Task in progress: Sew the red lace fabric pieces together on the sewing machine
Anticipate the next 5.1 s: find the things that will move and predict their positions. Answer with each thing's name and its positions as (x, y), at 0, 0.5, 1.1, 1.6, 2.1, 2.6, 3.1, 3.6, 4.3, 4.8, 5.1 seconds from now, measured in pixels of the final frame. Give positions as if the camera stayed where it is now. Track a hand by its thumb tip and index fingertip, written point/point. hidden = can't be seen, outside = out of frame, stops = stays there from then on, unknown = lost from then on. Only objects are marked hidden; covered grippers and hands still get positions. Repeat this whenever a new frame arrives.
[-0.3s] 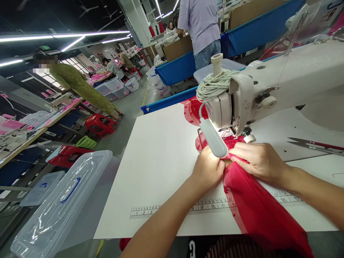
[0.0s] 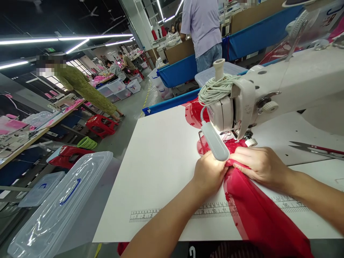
red lace and mesh fabric piece: (230, 147) (233, 156) (232, 154) (230, 155) (228, 151) (227, 150) (226, 145) (202, 140) stops
red lace and mesh fabric piece: (261, 211) (255, 218) (256, 218) (257, 219) (259, 216) (257, 215) (257, 212) (257, 206) (254, 209) stops
left hand: (222, 161)/(224, 167) (243, 177)/(232, 168) (254, 199)/(230, 160) (251, 192)/(227, 157) (259, 196)/(231, 159) (253, 192)/(228, 154) (224, 160)/(222, 162) (222, 154)/(228, 160) (224, 163)/(228, 159) (254, 186)/(228, 156) (250, 183)/(227, 153)
right hand: (234, 161)/(233, 164) (252, 156)/(247, 165) (251, 155)/(247, 163) (254, 153)/(241, 158) (246, 153)/(242, 159) (251, 150)/(240, 152) unknown

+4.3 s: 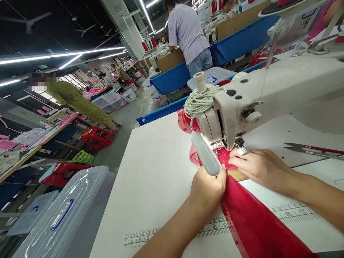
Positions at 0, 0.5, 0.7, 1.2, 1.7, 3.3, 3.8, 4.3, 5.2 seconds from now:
red lace and mesh fabric piece: (196, 149) (195, 148) (194, 147) (190, 130) (188, 129) (180, 144) (192, 156) (207, 168) (203, 169)
red lace and mesh fabric piece: (257, 222) (258, 224) (258, 223) (257, 218) (256, 218) (258, 235) (263, 243) (264, 240) (266, 235)
left hand: (220, 172)/(224, 168) (253, 198)/(225, 164) (249, 194)/(223, 161) (251, 193)/(225, 157) (252, 195)/(227, 156) (189, 170)/(186, 178) (192, 159)/(200, 161) (220, 188)/(211, 157) (206, 174)/(204, 161)
right hand: (244, 161)/(239, 170) (239, 161)/(241, 169) (237, 157)/(239, 165) (235, 156)/(229, 161) (235, 163)/(224, 165) (215, 182)/(206, 188) (213, 190)/(214, 194) unknown

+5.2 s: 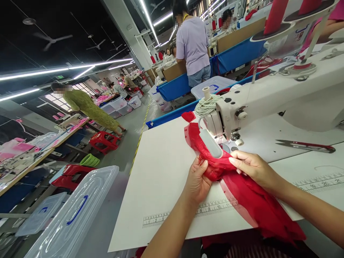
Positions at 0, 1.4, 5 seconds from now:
red lace and mesh fabric piece: (209, 158) (196, 151) (193, 133)
red lace and mesh fabric piece: (257, 202) (254, 206) (259, 185)
left hand: (211, 160)/(209, 152) (187, 155)/(191, 147) (256, 190)/(259, 187)
right hand: (229, 158)/(239, 170) (221, 182)/(213, 184) unknown

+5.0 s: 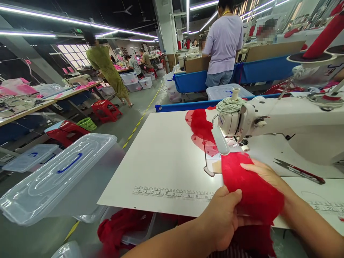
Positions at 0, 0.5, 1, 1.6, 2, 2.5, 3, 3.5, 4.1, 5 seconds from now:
red lace and mesh fabric piece: (250, 188) (248, 191) (246, 194) (247, 194) (246, 194) (244, 194) (245, 197) (242, 194) stops
left hand: (248, 190)/(249, 190) (259, 238)/(254, 255) (224, 173)/(228, 172) (229, 177)/(228, 174) (229, 166)/(225, 175) (217, 167)/(224, 164) (219, 161)/(214, 165) (218, 157)/(221, 161) (230, 176)/(225, 159) (227, 171)/(222, 161)

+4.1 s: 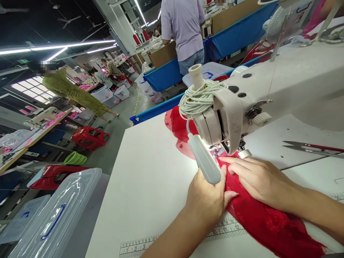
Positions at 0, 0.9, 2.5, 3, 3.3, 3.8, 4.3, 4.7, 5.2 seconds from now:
red lace and mesh fabric piece: (261, 213) (260, 214) (256, 212) (255, 208) (257, 207) (257, 208) (254, 204) stops
left hand: (237, 191)/(225, 166) (231, 184)/(222, 168) (224, 182)/(221, 164) (229, 187)/(216, 189) (245, 203)/(225, 171) (252, 217)/(227, 172) (243, 202)/(223, 165) (245, 205)/(224, 171) (252, 210)/(227, 173)
right hand: (240, 172)/(222, 173) (240, 169)/(227, 170) (235, 167)/(221, 163) (247, 172)/(224, 167) (247, 173)/(227, 169) (242, 173)/(229, 171) (237, 169)/(227, 165) (242, 169)/(224, 166) (240, 177)/(229, 175)

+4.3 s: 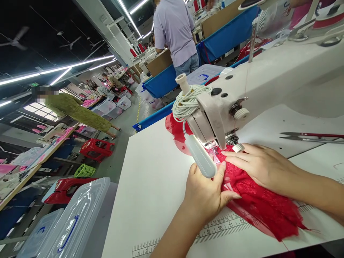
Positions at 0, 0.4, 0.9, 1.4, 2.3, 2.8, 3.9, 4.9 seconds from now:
red lace and mesh fabric piece: (255, 197) (256, 197) (256, 198) (255, 198) (249, 189) (250, 194) (248, 188) (243, 182)
left hand: (244, 195)/(223, 162) (245, 198)/(224, 168) (252, 201)/(228, 169) (252, 202)/(225, 166) (243, 189)/(223, 160) (242, 192)/(224, 173) (244, 195)/(223, 164) (238, 187)/(219, 160)
right hand: (237, 164)/(227, 162) (241, 164)/(224, 163) (240, 172)/(230, 171) (244, 169)/(231, 171) (237, 164)/(225, 162) (237, 170)/(229, 173) (245, 163)/(236, 171) (250, 159)/(234, 167)

